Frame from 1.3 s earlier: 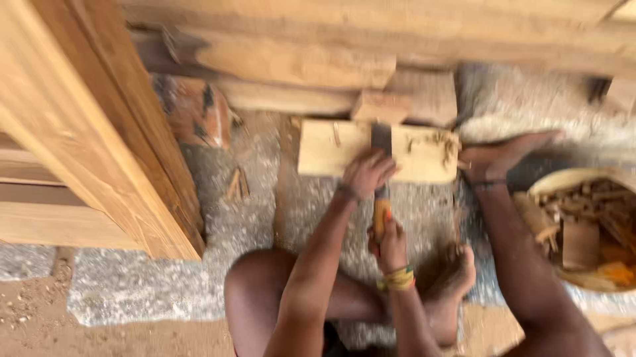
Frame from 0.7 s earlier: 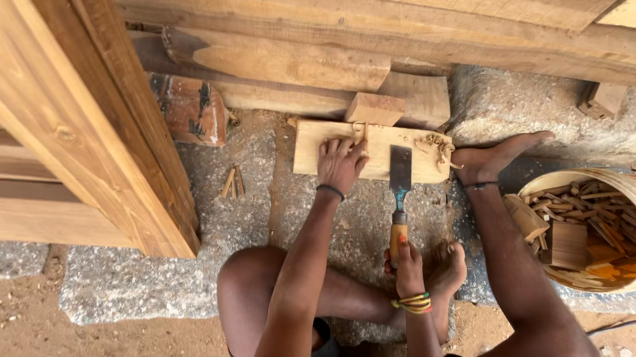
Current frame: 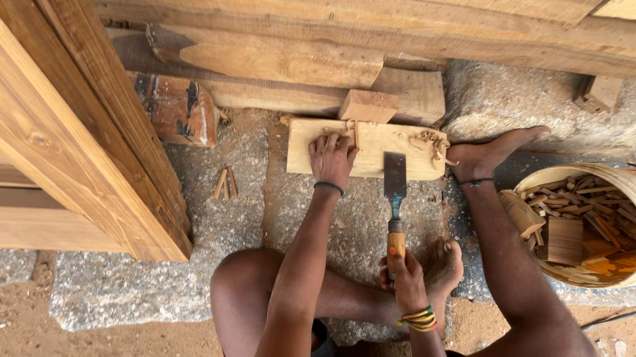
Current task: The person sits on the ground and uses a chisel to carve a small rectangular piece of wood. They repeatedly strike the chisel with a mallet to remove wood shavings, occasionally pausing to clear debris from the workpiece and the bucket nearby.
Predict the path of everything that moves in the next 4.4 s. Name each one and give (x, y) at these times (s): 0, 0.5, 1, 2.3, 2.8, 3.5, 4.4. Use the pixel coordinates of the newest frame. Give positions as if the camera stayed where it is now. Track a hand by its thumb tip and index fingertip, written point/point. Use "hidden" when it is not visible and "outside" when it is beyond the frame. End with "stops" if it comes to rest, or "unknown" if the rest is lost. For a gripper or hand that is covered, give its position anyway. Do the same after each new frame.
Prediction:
wide chisel with wooden handle: (396, 212) (394, 215) (383, 209) (374, 193) (367, 182) (397, 203) (381, 208)
left hand: (358, 151)/(346, 140) (421, 197)/(416, 175) (415, 198)/(401, 195) (411, 183)/(390, 180) (405, 166)/(389, 161) (361, 156)/(354, 141) (414, 196)/(405, 183)
right hand: (396, 250)/(388, 254) (402, 247)/(391, 258) (395, 243)/(386, 258) (377, 226)/(369, 241) (368, 210)/(360, 221) (393, 239)/(386, 244) (391, 245)/(383, 258)

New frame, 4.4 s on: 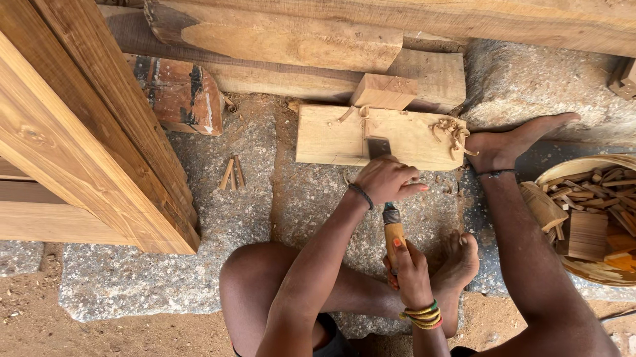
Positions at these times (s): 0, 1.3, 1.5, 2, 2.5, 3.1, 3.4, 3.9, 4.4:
wide chisel with wooden handle: (389, 202) (380, 187) (379, 185) (366, 172) (413, 196) (415, 208) (414, 208) (414, 211) (382, 205)
small wooden peg: (367, 126) (367, 126) (364, 126) (358, 125) (351, 124) (272, 113) (252, 131) (220, 161) hidden
left hand: (424, 191)/(414, 177) (412, 158)/(403, 156) (411, 155)/(402, 153) (377, 155)/(372, 145) (363, 138)/(340, 122) (274, 126)/(268, 128) (233, 132)/(224, 133) (210, 169)/(205, 173) (288, 164)/(277, 162)
right hand: (399, 241)/(390, 255) (384, 219)/(377, 234) (381, 214)/(373, 229) (367, 207)/(356, 213) (520, 145)/(486, 151) (416, 242)/(406, 251) (414, 245)/(405, 246) (411, 245)/(402, 249) (379, 246)/(379, 243)

